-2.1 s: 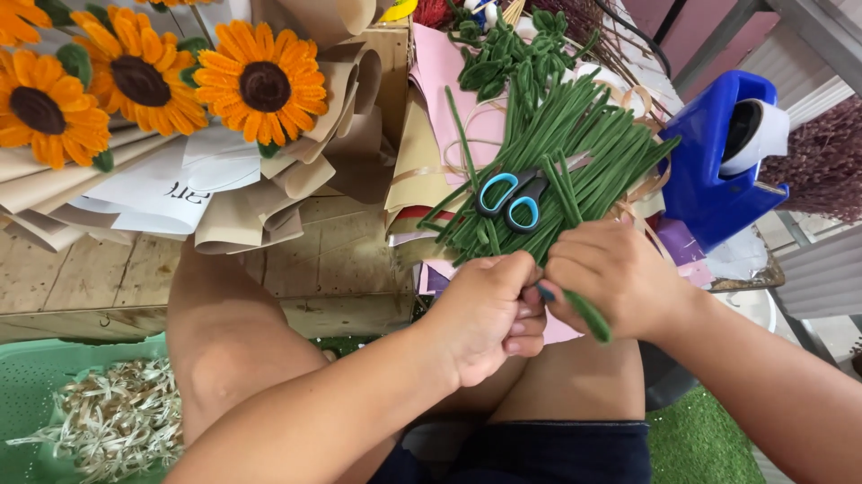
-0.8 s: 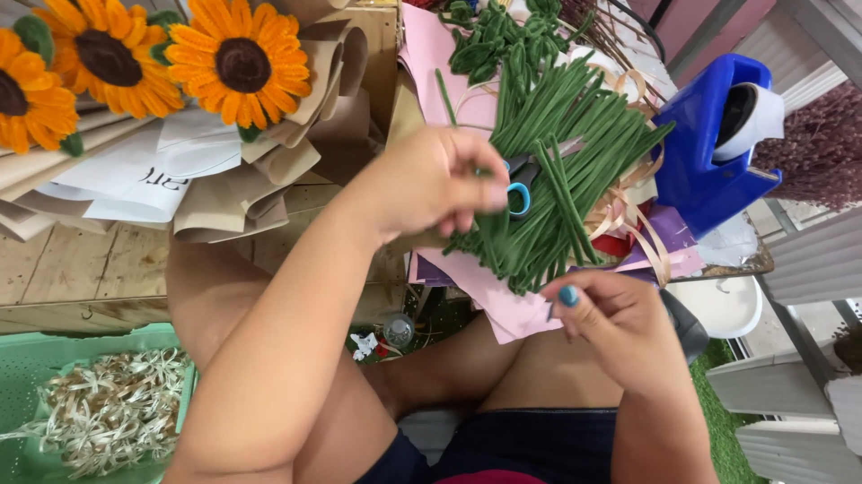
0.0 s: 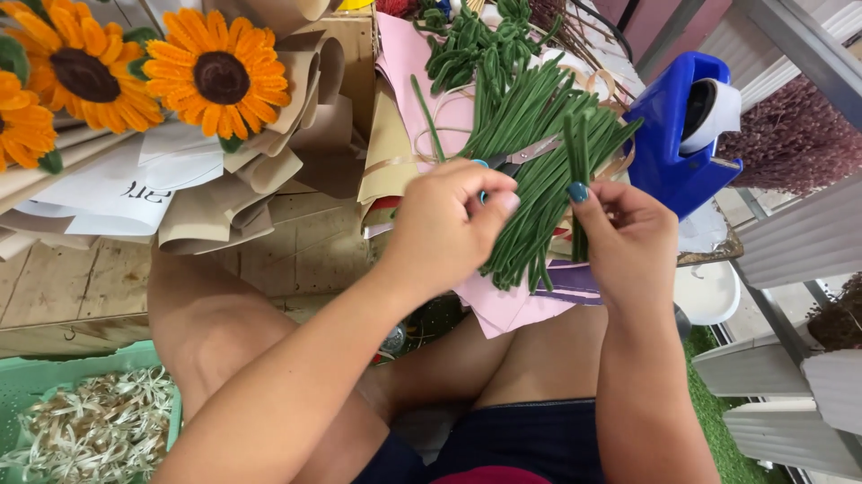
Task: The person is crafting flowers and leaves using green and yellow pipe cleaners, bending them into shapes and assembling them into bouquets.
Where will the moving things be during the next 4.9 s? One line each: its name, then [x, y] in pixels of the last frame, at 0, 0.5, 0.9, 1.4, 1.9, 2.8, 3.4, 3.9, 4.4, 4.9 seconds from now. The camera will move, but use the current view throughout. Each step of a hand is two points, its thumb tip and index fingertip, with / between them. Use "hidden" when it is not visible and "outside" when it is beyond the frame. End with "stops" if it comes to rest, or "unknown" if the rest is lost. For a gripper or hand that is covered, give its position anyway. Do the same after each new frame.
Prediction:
short green pipe cleaner bunch (leaf): [578, 186] [539, 237] [531, 230] [547, 270] outside [617, 452] [565, 297] [562, 311] [514, 317] [478, 287]
left hand: [510, 197]/[517, 187] [535, 216]/[540, 207] [509, 210]/[526, 203] [509, 249]/[523, 257] [541, 351]/[551, 351] [559, 348]/[556, 324] [515, 262]/[481, 237] [508, 259]/[467, 232] [500, 224]/[462, 218] [452, 216]/[484, 240]
right hand: [571, 193]/[572, 194] [532, 236]/[530, 229] [543, 230]/[568, 235] [555, 276]/[550, 252] [622, 403]/[630, 432] [588, 348]/[581, 336] [563, 306]/[564, 256] [576, 309]/[555, 278] [531, 300]/[522, 284] [516, 283]/[493, 289]

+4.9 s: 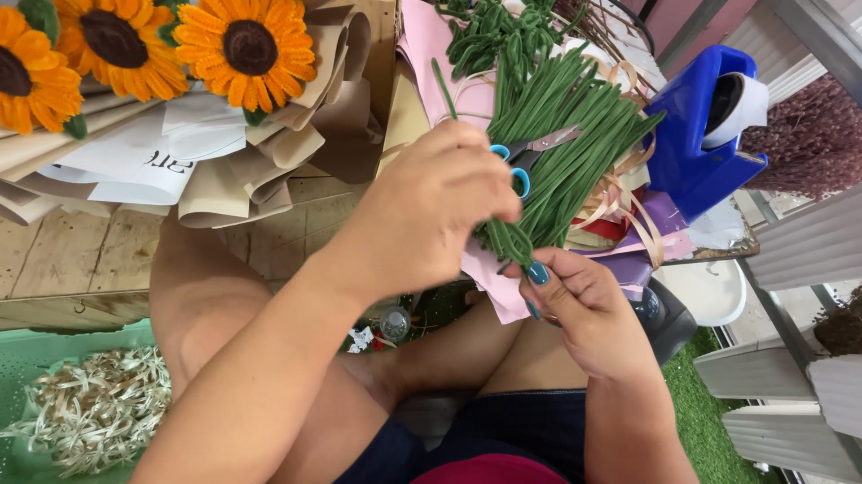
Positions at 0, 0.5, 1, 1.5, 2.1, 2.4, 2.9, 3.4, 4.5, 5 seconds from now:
short green pipe cleaner bunch (leaf): [520, 255] [548, 273] [530, 315] [583, 304] [541, 272] [555, 271] [590, 307] [591, 321] [513, 285] [514, 283]
left hand: [477, 196]/[509, 221] [548, 243]/[531, 256] [535, 308]/[497, 321] [566, 290]/[555, 293] [530, 264]/[531, 290] [539, 265]/[545, 270] [584, 337]/[613, 294] [528, 322]/[558, 304] [494, 272]/[510, 247] [495, 270]/[491, 283]
right hand: [533, 269]/[510, 274] [551, 279]/[535, 285] [548, 309]/[533, 320] [587, 309]/[554, 316] [564, 281]/[542, 276] [557, 288]/[545, 277] [579, 316]/[572, 308] [602, 337]/[603, 324] [540, 285]/[533, 276] [540, 271]/[539, 282]

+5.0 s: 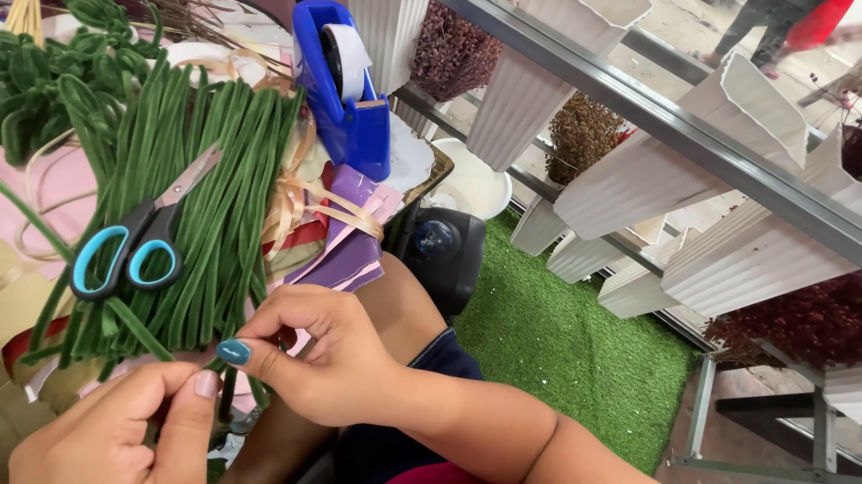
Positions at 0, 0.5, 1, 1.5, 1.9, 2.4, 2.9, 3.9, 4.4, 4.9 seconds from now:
short green pipe cleaner bunch (leaf): [224, 370] [200, 375] [177, 381] [151, 386] [97, 378] [140, 374] [172, 365] [217, 351] [254, 312] [250, 314]
left hand: [199, 367]/[212, 379] [200, 369]/[212, 375] [180, 388]/[200, 412] [173, 386]/[181, 402] [152, 388]/[170, 342] [193, 389]/[216, 439] [207, 392]/[231, 441] [229, 399]/[232, 437] [223, 365]/[177, 313] [181, 363]/[176, 315]
right hand: [231, 347]/[242, 356] [201, 352]/[214, 359] [168, 364]/[188, 369] [149, 371]/[157, 365] [88, 367]/[100, 367] [128, 338]/[144, 332] [139, 370]/[191, 387] [161, 346]/[231, 378] [244, 276]/[254, 320] [231, 281]/[247, 327]

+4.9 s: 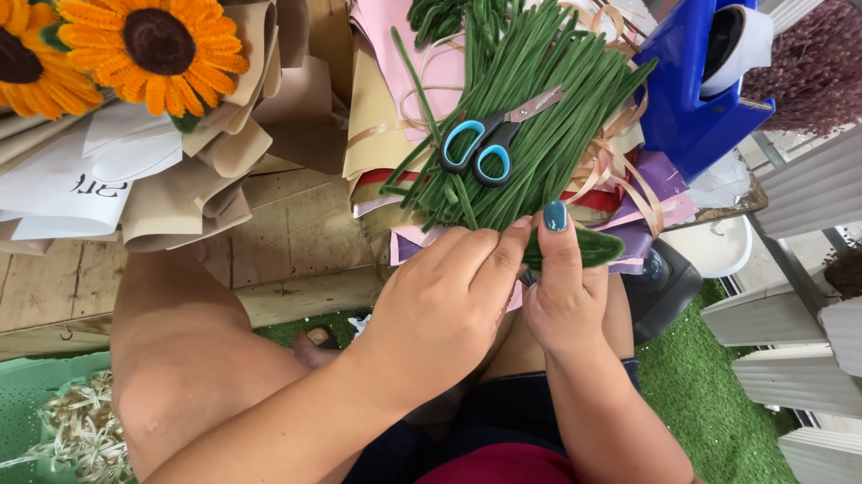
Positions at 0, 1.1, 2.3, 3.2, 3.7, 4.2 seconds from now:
short green pipe cleaner bunch (leaf): [566, 249] [557, 253] [557, 255] [555, 309] [543, 263] [575, 266]
left hand: [504, 257]/[524, 219] [511, 257]/[491, 269] [522, 258]/[512, 257] [493, 256]/[496, 272] [506, 262]/[485, 291] [535, 273]/[522, 295]
right hand: [553, 213]/[539, 257] [537, 230]/[539, 278] [535, 235]/[557, 283] [545, 291]/[530, 319] [522, 244]/[547, 284] [580, 237]/[538, 261]

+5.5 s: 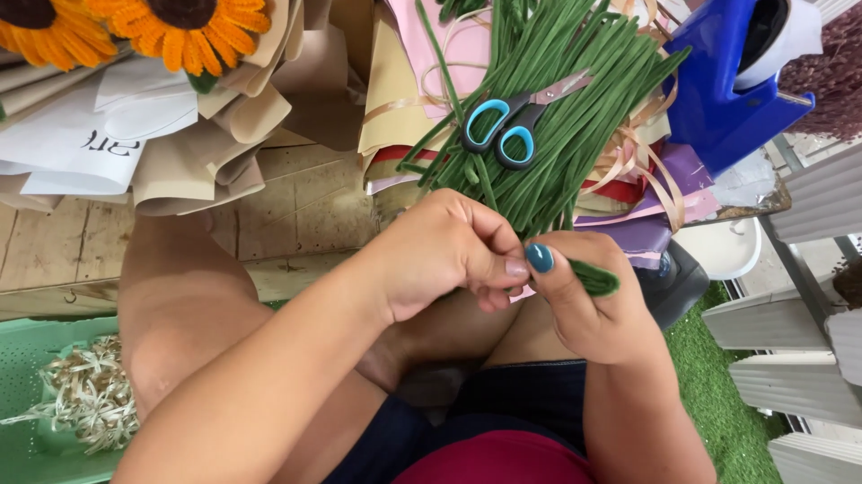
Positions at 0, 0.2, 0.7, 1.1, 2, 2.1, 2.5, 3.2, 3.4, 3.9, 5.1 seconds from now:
short green pipe cleaner bunch (leaf): [568, 272] [580, 237] [566, 263] [533, 184] [511, 181] [513, 190] hidden hidden hidden hidden hidden
long green pipe cleaner bunch: hidden hidden hidden hidden hidden hidden hidden [539, 35] [553, 42] outside [561, 217]
left hand: [535, 273]/[523, 278] [538, 235]/[542, 240] [529, 264]/[528, 279] [509, 217]/[533, 205] [522, 132]/[498, 189] [533, 144]/[517, 193] [536, 130]/[535, 151] [478, 84]/[481, 96] [505, 56]/[501, 65] outside [502, 208]/[488, 229]
right hand: [539, 250]/[563, 294] [567, 212]/[567, 274] [534, 241]/[566, 286] [542, 184]/[502, 181] [503, 218]/[492, 227] [508, 225]/[502, 240] [537, 334]/[523, 316] [542, 345]/[529, 328] [580, 313]/[562, 296] [535, 121]/[549, 46] [545, 215]/[508, 203]

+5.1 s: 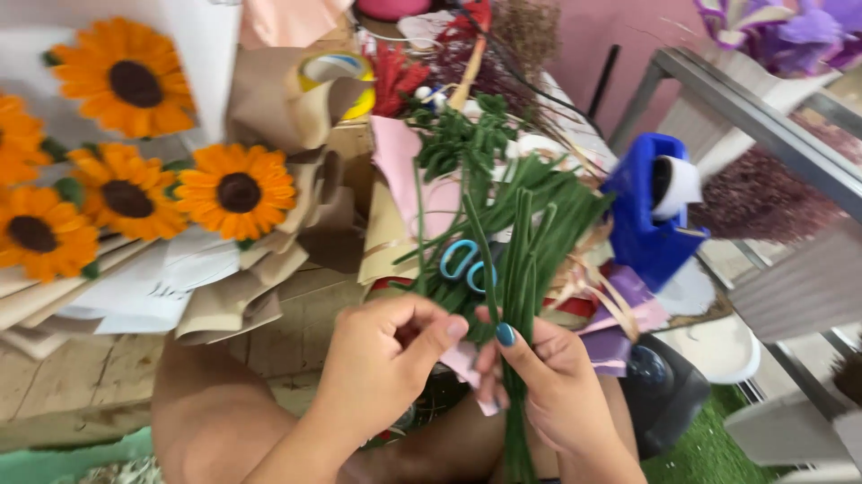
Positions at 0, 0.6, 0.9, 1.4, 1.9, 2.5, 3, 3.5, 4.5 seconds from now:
long green pipe cleaner bunch: [517, 329] [466, 346] [473, 348] [479, 349] [484, 350] [440, 350] [394, 340] [566, 342] [587, 347]
black and blue scissors: [482, 251] [482, 251] [482, 251] [482, 251] [482, 251] [482, 251] [482, 251] [482, 251] [517, 214]
left hand: [464, 325]/[455, 343] [454, 318]/[431, 364] [458, 317]/[430, 368] [466, 323]/[456, 353] [474, 323]/[467, 341] [419, 301]/[428, 285] [303, 265]/[298, 263] [558, 444]/[548, 443] [485, 247]/[490, 227]
right hand: [502, 329]/[475, 318] [462, 359]/[458, 406] [476, 357]/[459, 391] [485, 357]/[455, 377] [485, 358]/[463, 385] [455, 371]/[445, 398] [465, 421]/[452, 436] [555, 352]/[532, 359] [689, 359]/[548, 347]

